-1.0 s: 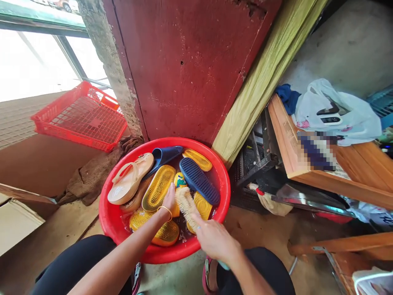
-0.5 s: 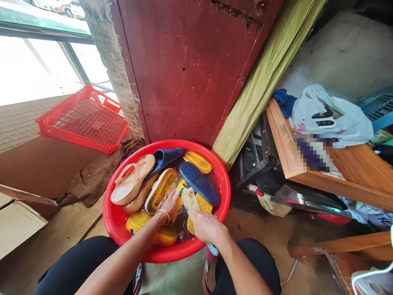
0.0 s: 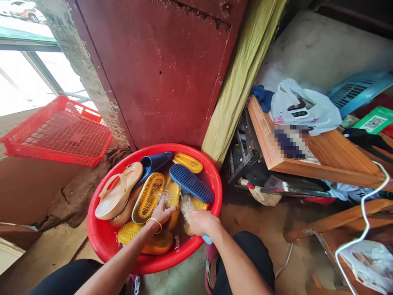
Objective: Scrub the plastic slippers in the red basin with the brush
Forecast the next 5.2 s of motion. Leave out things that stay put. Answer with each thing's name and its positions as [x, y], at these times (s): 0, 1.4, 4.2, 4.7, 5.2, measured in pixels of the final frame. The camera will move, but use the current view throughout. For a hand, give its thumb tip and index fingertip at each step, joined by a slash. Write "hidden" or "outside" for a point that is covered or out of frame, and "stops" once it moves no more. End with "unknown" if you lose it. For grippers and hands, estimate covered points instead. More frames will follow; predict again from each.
yellow clog with green cartoon: [172, 201] [168, 193] hidden hidden [172, 213]
left hand: [176, 206]/[171, 202] [163, 192]/[174, 192] unknown

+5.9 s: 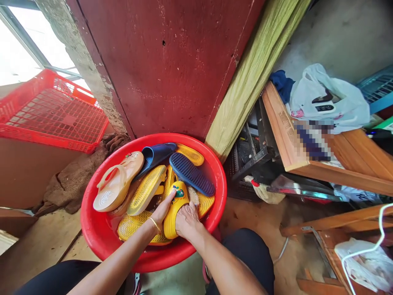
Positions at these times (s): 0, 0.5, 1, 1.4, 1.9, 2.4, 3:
right hand: [174, 221]/[172, 212] [175, 219]/[170, 209] [169, 239]/[168, 231] [168, 232]/[172, 226] [169, 244]/[167, 239] [169, 234]/[170, 228] [165, 246]/[164, 215]

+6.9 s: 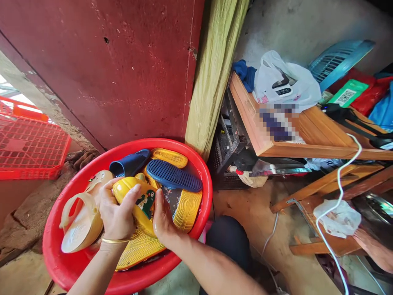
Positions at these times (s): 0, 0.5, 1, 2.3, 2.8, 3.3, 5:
yellow clog with green cartoon: [139, 203] [134, 201] [123, 209] [118, 186] [132, 202] [132, 203] [128, 203]
yellow plastic clog: [139, 248] [139, 248] [139, 248] [139, 248] [139, 248] [139, 248] [163, 206]
right hand: [156, 191]/[148, 190] [151, 189]/[140, 192] [145, 199]/[136, 201] [158, 213]/[164, 195] unknown

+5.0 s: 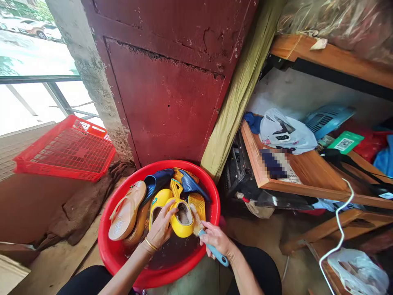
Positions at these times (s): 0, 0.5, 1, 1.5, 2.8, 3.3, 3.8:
scrub brush with light blue handle: [202, 232] [193, 234] [194, 240] [191, 227] [189, 244] [187, 237] hidden
left hand: [173, 222]/[180, 210] [175, 241]/[169, 233] [174, 228]/[175, 227] [178, 232]/[174, 223] [175, 219]/[181, 219] [178, 218]/[183, 217] [177, 219]/[178, 215]
right hand: [201, 238]/[199, 223] [190, 239]/[190, 224] [195, 253]/[194, 234] [195, 236]/[195, 221] [194, 249]/[193, 236] [194, 249]/[187, 232] [190, 240]/[186, 226]

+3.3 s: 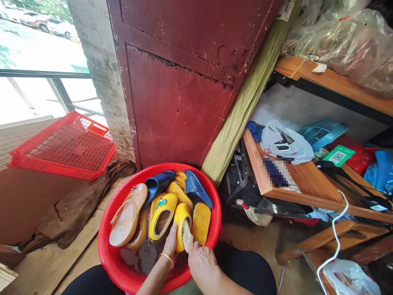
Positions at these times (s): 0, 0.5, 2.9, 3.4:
scrub brush with light blue handle: [189, 241] hidden [205, 213] [201, 215]
right hand: [196, 254]/[189, 236] [192, 244]/[188, 230] [212, 224]/[206, 214] [170, 226]/[169, 223]

